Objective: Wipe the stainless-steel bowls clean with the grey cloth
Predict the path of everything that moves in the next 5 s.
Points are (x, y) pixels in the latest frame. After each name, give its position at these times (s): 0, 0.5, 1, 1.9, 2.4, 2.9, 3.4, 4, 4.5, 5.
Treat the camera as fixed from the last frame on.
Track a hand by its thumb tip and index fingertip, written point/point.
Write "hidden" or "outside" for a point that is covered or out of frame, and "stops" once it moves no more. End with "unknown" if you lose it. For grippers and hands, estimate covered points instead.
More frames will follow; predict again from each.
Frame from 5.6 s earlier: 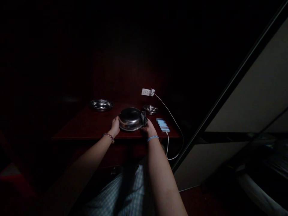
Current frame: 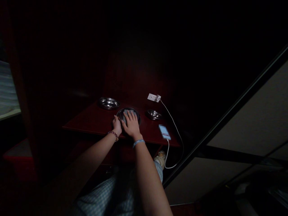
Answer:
grey cloth: (127, 115) (128, 115) (141, 121) (127, 118) (122, 122) (125, 128) (127, 131) (135, 125) (137, 122) (137, 120)
left hand: (115, 114)/(120, 116) (116, 115)/(121, 116) (117, 115)/(121, 115) (121, 113)/(125, 114) (113, 112)/(123, 113) (118, 110)/(124, 111) (117, 111)/(123, 110) (120, 110)/(126, 110) stops
right hand: (123, 120)/(124, 112) (125, 117)/(124, 111) (143, 115)/(139, 116) (128, 113)/(130, 115) (120, 122)/(121, 120) (121, 125)/(124, 125) (124, 122)/(126, 127) (130, 126)/(131, 123) (132, 123)/(134, 119) (133, 118)/(133, 117)

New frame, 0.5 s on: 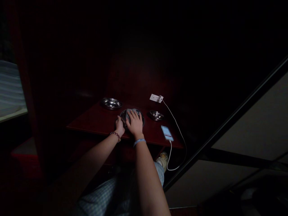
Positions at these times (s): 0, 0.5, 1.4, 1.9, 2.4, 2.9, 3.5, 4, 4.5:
grey cloth: (130, 115) (143, 122) (129, 119) (124, 122) (127, 128) (129, 132) (137, 126) (139, 123) (139, 120)
left hand: (119, 115)/(123, 116) (119, 115)/(123, 116) (123, 114)/(127, 115) (115, 112)/(125, 113) (121, 111)/(126, 111) (119, 111)/(125, 110) (122, 111)/(128, 111) stops
right hand: (127, 118)/(127, 111) (145, 116)/(142, 117) (130, 113)/(132, 116) (123, 122)/(123, 121) (123, 126)/(126, 125) (126, 123)/(129, 127) (132, 126)/(133, 123) (134, 124)/(136, 120) (136, 119)/(135, 118)

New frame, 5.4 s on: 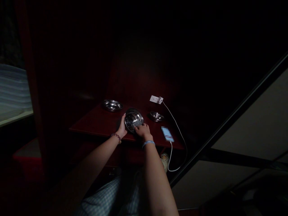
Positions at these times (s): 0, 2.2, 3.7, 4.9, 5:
grey cloth: (138, 125) hidden (139, 120) (137, 117) (137, 117)

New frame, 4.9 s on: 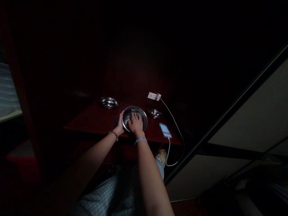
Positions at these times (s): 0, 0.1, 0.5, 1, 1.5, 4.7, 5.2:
grey cloth: (135, 115) (135, 115) (133, 116) (129, 117) (125, 116) (129, 120) (130, 121)
right hand: (129, 120)/(132, 113) (129, 120)/(132, 113) (127, 120)/(130, 112) (124, 121)/(125, 113) (122, 118)/(122, 114) unknown

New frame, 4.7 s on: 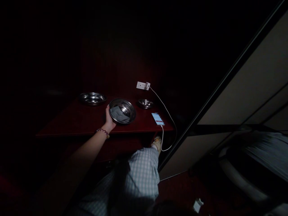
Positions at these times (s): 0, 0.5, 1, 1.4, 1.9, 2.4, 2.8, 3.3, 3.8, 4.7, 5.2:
large stainless-steel bowl: (122, 112) (122, 112) (121, 111) (123, 112) (126, 115) (124, 113) (124, 112) (123, 112) (115, 108) (123, 109) (121, 108)
grey cloth: (118, 114) (119, 115) (117, 113) (119, 113) (126, 110) (128, 118) (122, 120) (115, 119) (106, 118) (123, 115) (120, 116)
left hand: (108, 104)/(115, 103) (108, 104)/(115, 104) (109, 105)/(115, 104) (109, 107)/(114, 105) (113, 107)/(120, 106) (113, 106)/(119, 106) (113, 106)/(117, 105) (110, 105)/(116, 105) (100, 107)/(112, 106) (115, 106)/(120, 107) (111, 107)/(116, 106)

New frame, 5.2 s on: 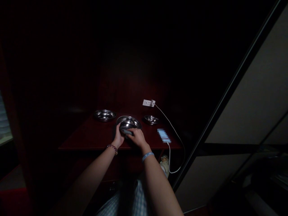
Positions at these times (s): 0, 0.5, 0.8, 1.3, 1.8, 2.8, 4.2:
large stainless-steel bowl: (129, 125) (127, 125) (126, 125) (130, 126) (134, 128) (133, 123) (129, 131)
grey cloth: (127, 132) (132, 128) (139, 125) (147, 129) (146, 136) (139, 123) (124, 127)
right hand: (126, 134)/(125, 130) (132, 132)/(130, 126) (139, 129)/(138, 122) (151, 126)/(147, 127) (147, 123)/(141, 125) (139, 132)/(140, 118) (123, 134)/(121, 125)

